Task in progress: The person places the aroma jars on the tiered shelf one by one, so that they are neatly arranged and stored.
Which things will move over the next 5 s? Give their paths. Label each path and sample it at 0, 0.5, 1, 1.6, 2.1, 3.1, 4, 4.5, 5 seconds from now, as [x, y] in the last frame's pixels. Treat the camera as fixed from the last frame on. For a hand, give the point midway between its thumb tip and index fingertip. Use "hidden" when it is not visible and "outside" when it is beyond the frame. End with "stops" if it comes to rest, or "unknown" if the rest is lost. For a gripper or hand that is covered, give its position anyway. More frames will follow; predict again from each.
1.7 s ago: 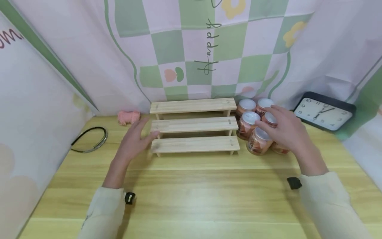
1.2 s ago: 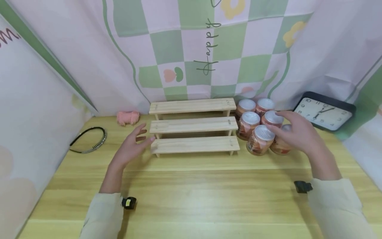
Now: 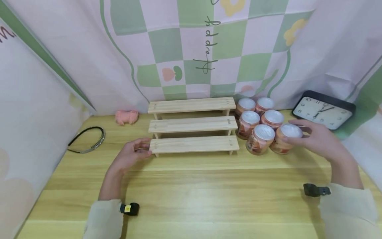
orange aroma jar with white lid: [285, 139] [287, 139] [293, 129] [300, 116] [287, 113] [250, 111] [220, 111] [205, 109] [192, 103]
right hand: [293, 129] [297, 129] [305, 120] [313, 107] [299, 103] [260, 104] [227, 103] [212, 100] [197, 94]

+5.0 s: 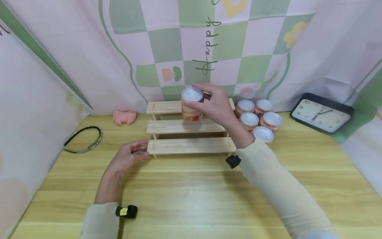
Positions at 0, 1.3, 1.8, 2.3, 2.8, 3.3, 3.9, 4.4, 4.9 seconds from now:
orange aroma jar with white lid: [192, 104] [169, 98] [163, 95] stops
right hand: [196, 95] [170, 88] [166, 84] [164, 84] [168, 82] [186, 84] [210, 92] [230, 96] [250, 99]

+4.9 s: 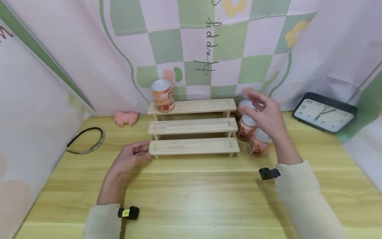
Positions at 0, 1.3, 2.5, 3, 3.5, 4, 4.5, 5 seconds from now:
orange aroma jar with white lid: [272, 123] [272, 123] [272, 122] [275, 114] [272, 104] [254, 98] [236, 93] [222, 94]
right hand: [251, 99] [273, 108] [279, 113] [285, 102] [281, 91] [263, 84] [241, 80] [226, 82]

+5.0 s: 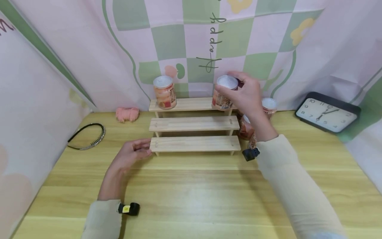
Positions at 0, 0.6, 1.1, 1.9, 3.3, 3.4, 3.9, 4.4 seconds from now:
orange aroma jar with white lid: [224, 92] [219, 91] [216, 90] stops
right hand: [229, 80] [222, 78] [221, 76] [237, 77] [268, 117] [268, 120] [269, 133] [269, 133]

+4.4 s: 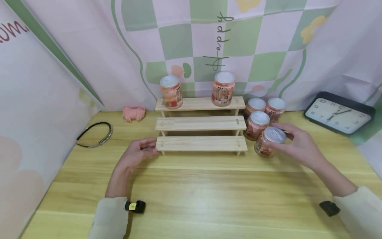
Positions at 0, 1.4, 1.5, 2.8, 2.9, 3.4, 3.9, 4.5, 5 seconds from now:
orange aroma jar with white lid: [270, 142] [253, 133] [251, 132] [211, 121] [208, 120] [198, 119] [183, 117] [175, 117] [172, 115]
right hand: [276, 134] [259, 126] [257, 125] [215, 112] [212, 111] [200, 110] [186, 108] [175, 108] [174, 106]

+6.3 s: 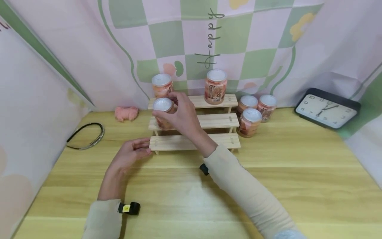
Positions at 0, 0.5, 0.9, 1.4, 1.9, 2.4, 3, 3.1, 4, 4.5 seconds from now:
right hand: [169, 104] [181, 107] [195, 108] [214, 108] [234, 108] [254, 107] [259, 112] [258, 113] [257, 113] [259, 108]

